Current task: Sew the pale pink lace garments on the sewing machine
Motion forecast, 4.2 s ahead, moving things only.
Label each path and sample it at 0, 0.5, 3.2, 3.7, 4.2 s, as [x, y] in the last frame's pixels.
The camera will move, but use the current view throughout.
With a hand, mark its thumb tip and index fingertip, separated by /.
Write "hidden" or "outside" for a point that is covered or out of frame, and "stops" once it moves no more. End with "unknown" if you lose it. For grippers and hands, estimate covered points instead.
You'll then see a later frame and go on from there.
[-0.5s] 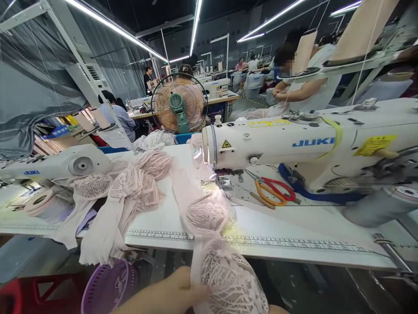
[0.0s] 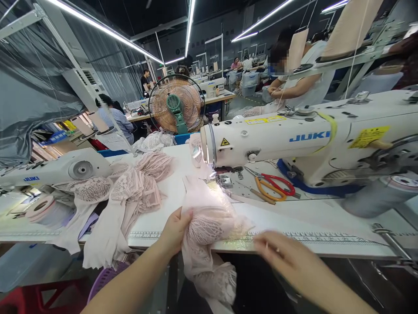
pale pink lace bra: [206, 235] [220, 236] [238, 264] [235, 253] [220, 229]
left hand: [194, 208]/[197, 206] [215, 228]/[219, 236] [220, 201]/[218, 188] [220, 206]/[218, 201] [225, 214]/[215, 212]
right hand: [251, 245]/[248, 251] [229, 223]/[243, 233] unknown

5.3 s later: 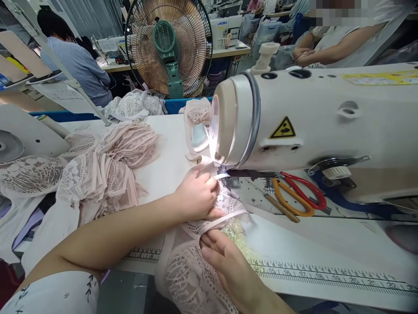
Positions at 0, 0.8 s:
right hand: [201, 246]/[189, 226] [211, 248]/[199, 230]

